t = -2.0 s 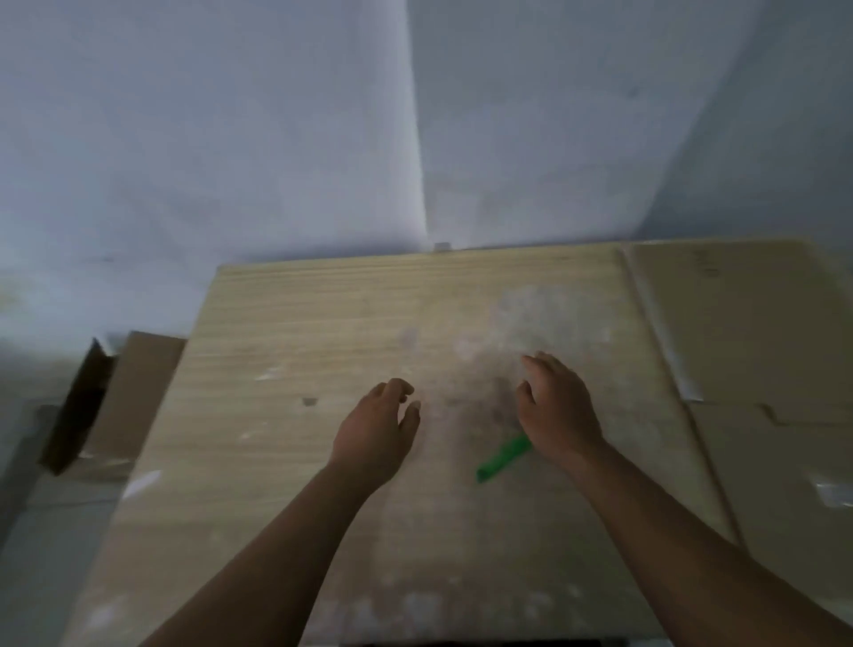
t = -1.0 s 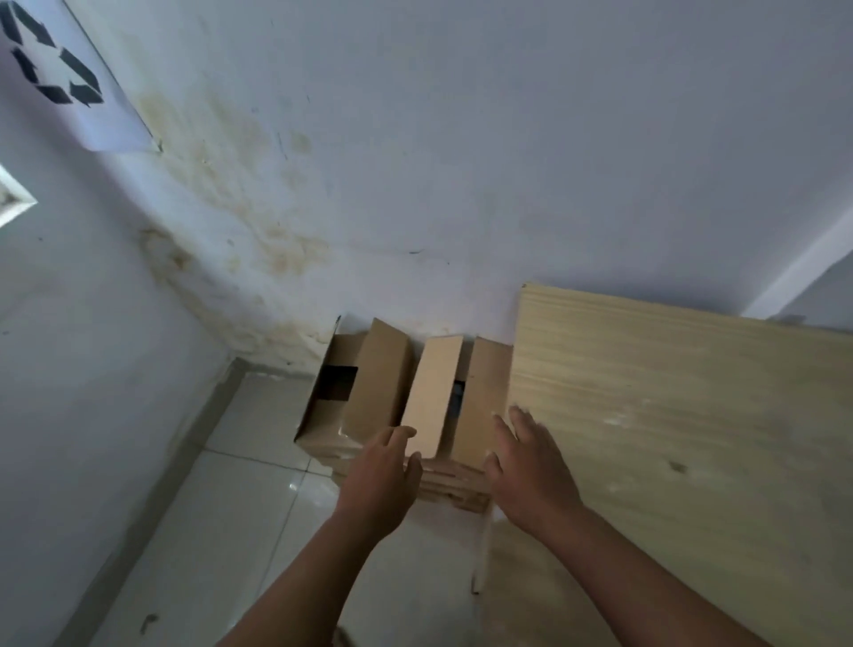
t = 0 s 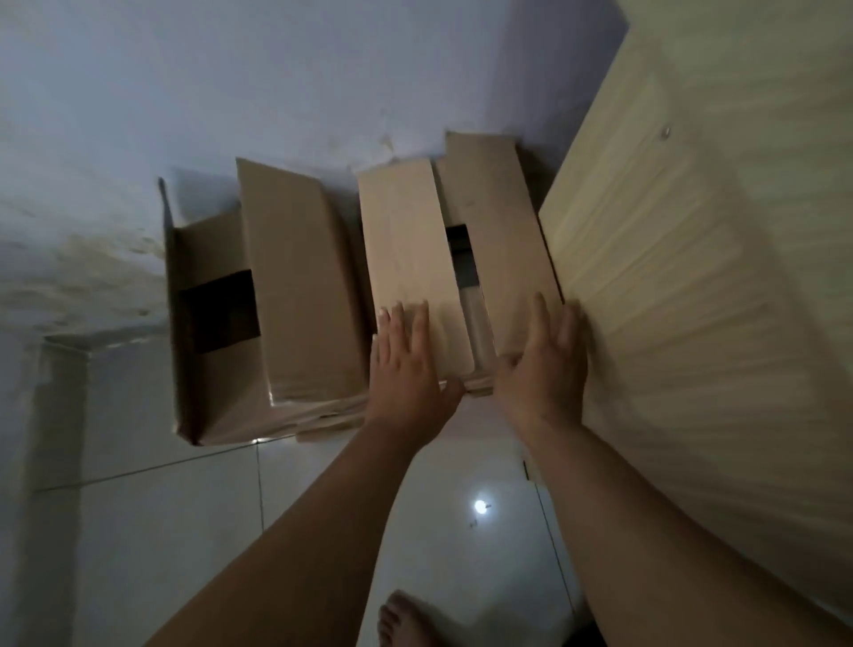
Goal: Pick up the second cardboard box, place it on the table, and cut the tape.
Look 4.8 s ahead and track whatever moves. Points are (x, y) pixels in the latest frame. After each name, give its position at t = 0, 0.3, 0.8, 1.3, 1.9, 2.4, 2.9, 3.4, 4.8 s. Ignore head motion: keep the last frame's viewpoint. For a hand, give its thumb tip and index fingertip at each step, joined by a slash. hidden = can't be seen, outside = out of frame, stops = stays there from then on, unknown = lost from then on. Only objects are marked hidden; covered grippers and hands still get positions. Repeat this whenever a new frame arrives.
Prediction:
shallow brown cardboard box: (460, 260) (462, 270) (469, 337) (483, 332) (487, 354) (320, 203) hidden hidden outside
left hand: (460, 373)/(417, 303) (469, 378)/(426, 312) (444, 434)/(410, 425) (446, 411)/(429, 412) (381, 392)/(382, 453) unknown
right hand: (507, 352)/(539, 293) (527, 365)/(541, 305) (522, 455)/(522, 406) (505, 502)/(502, 407) (507, 508)/(482, 377) unknown

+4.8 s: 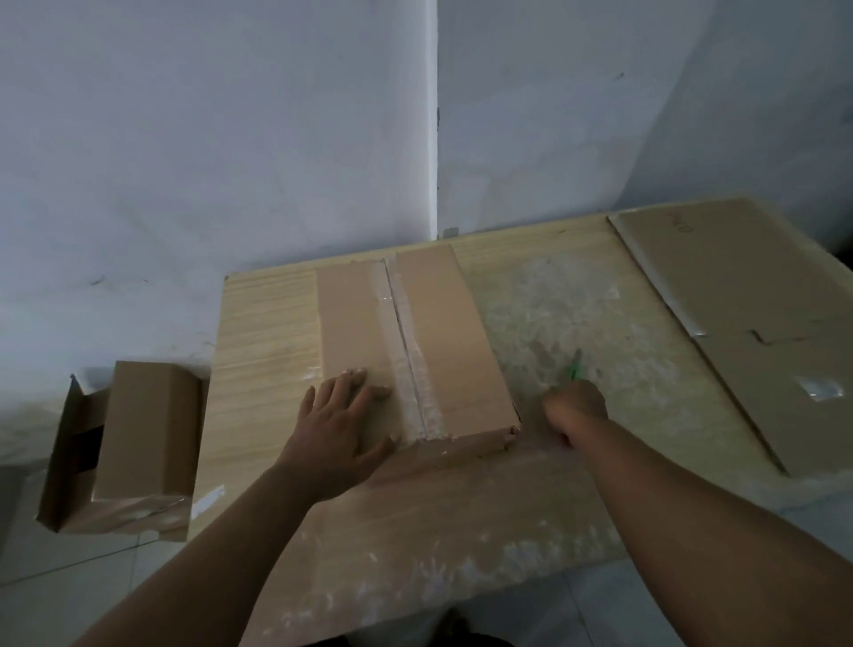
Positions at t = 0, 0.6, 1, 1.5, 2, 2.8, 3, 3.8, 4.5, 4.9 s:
shallow brown cardboard box: (411, 354) (395, 355) (404, 367) (410, 368) (410, 371) (398, 358) (392, 351) (406, 327) stops
green utility knife: (574, 372) (409, 296) (409, 292) (384, 264) (385, 269) (395, 318) (398, 315) (428, 386) (440, 412) (454, 419)
left hand: (395, 437)/(386, 393) (375, 366)/(368, 372) (375, 264)/(381, 260) (371, 256)/(374, 266) (373, 256)/(374, 267) (374, 354)/(365, 315) (403, 440)/(371, 349) (416, 413)/(371, 324) (408, 423)/(436, 345) (377, 422)/(437, 339)
right hand: (552, 401)/(564, 406) (412, 301)/(420, 309) (413, 304)/(417, 299) (393, 285)/(393, 247) (394, 293)/(395, 258) (398, 332)/(402, 309) (402, 326)/(404, 316) (442, 407)/(432, 391) (451, 452)/(454, 396) (469, 427)/(451, 397)

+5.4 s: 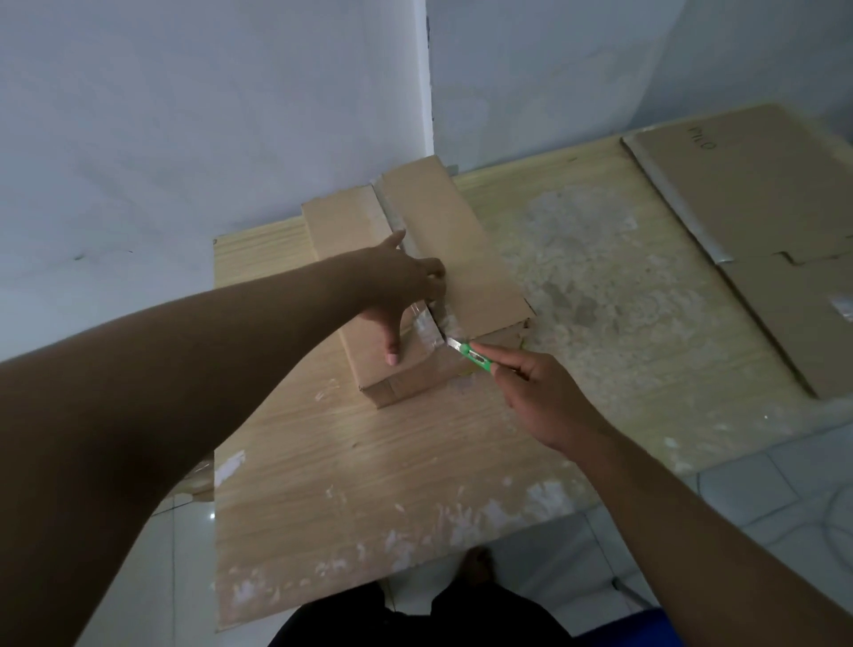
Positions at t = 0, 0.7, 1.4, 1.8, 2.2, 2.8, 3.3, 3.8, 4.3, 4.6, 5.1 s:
shallow brown cardboard box: (416, 273) (417, 276) (384, 298) (384, 296) (381, 295) (382, 297) (391, 320) (356, 335) (358, 306) (369, 299) (396, 301)
green utility knife: (475, 356) (470, 378) (462, 321) (461, 355) (458, 362) (551, 333) (481, 298) (453, 227) (445, 245) (446, 197) (437, 224)
left hand: (396, 367)/(437, 295) (400, 369)/(425, 294) (412, 357)/(407, 305) (434, 329)/(363, 271) (434, 325)/(362, 268) (416, 280)/(357, 274) (417, 335)/(385, 320) (394, 332)/(356, 319) (377, 321)/(354, 278) (485, 362)/(427, 263) (505, 347)/(459, 281)
right hand: (497, 365)/(472, 341) (492, 376)/(465, 367) (478, 333)/(462, 303) (481, 384)/(470, 339) (476, 387)/(463, 341) (552, 349)/(545, 330) (486, 317)/(486, 332) (458, 242)/(458, 260) (451, 259)/(454, 273) (454, 208)/(461, 223) (452, 219)/(451, 215)

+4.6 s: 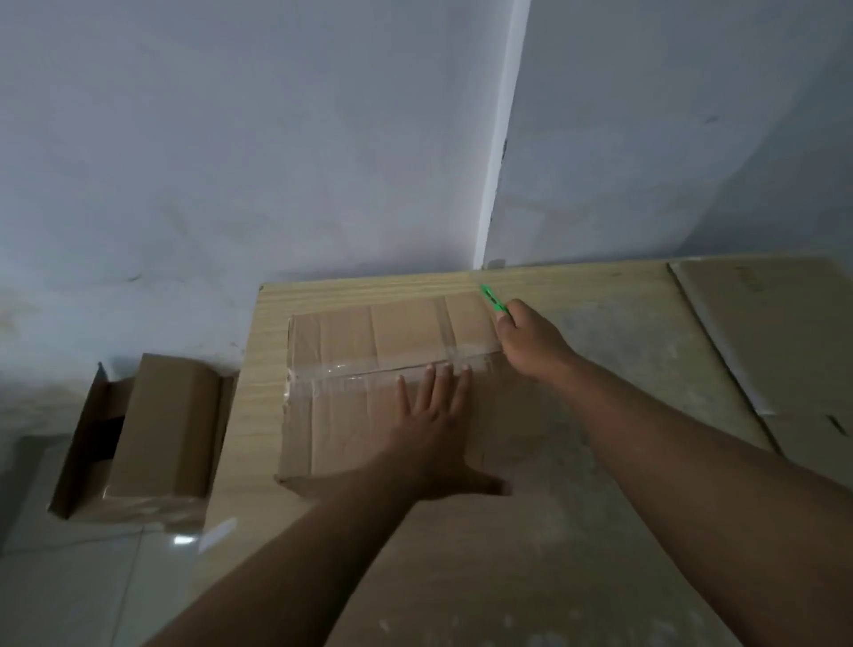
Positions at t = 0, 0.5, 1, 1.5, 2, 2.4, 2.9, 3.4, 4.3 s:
shallow brown cardboard box: (400, 387) (425, 392) (448, 401) (438, 396) (441, 395) (442, 389) (451, 376) (431, 378) (429, 375)
green utility knife: (494, 300) (482, 319) (543, 382) (519, 405) (496, 482) (487, 485) (492, 512) (512, 428) (497, 502)
left hand: (508, 483)/(465, 363) (529, 467)/(492, 383) (523, 521)/(518, 401) (439, 499)/(457, 428) (426, 481)/(458, 414) (425, 474)/(452, 412) (442, 440)/(452, 385) (392, 407)/(382, 393) (476, 394)/(499, 355)
right hand: (501, 312)/(504, 327) (496, 319)/(494, 311) (545, 408)/(556, 409) (533, 422)/(537, 417) (512, 483)/(525, 510) (501, 487)/(516, 513) (506, 519)/(516, 551) (516, 432)/(525, 453) (506, 512)/(507, 544)

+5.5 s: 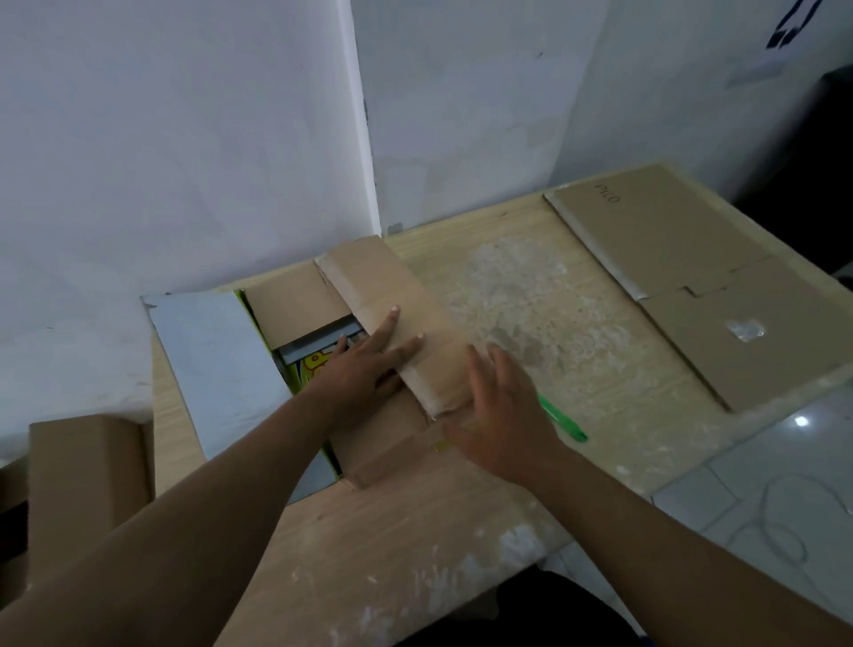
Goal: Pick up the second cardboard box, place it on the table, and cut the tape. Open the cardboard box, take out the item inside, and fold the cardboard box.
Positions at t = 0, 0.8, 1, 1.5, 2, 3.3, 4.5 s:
shallow brown cardboard box: (357, 360) (384, 335) (387, 336) (387, 357) (386, 384) (367, 334) (285, 341)
left hand: (406, 372)/(420, 330) (416, 354)/(384, 335) (422, 357)/(393, 349) (484, 444)/(443, 405) (424, 351)/(406, 380) (380, 243)/(371, 252) (174, 210)/(225, 228)
right hand: (441, 414)/(472, 344) (529, 309)/(533, 294) (519, 315)/(527, 313) (481, 319)/(505, 265) (483, 311)/(507, 288) (452, 260)/(432, 252) (399, 262)/(363, 284)

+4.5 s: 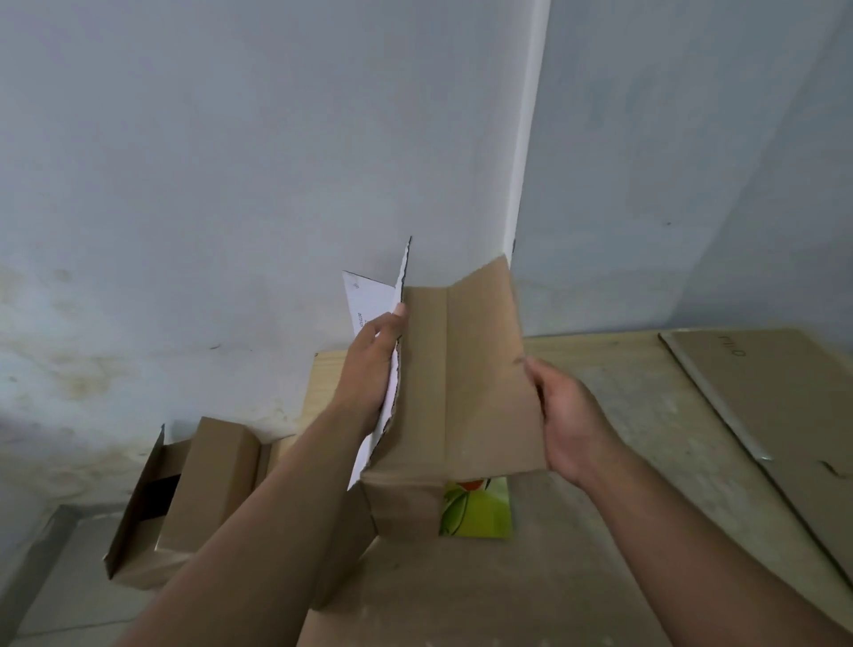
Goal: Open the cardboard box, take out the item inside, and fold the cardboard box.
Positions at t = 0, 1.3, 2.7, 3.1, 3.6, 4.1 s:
shallow brown cardboard box: (433, 394) (433, 436) (445, 482) (443, 478) stops
left hand: (404, 296)/(418, 310) (418, 360)/(427, 379) (400, 504)/(382, 462) (397, 504)/(382, 462) (395, 569)/(385, 523) (407, 571)/(388, 519)
right hand: (527, 358)/(495, 368) (507, 443)/(514, 451) (466, 443)/(489, 418) (407, 545)/(422, 496) (428, 551)/(433, 508) (471, 499)/(482, 462)

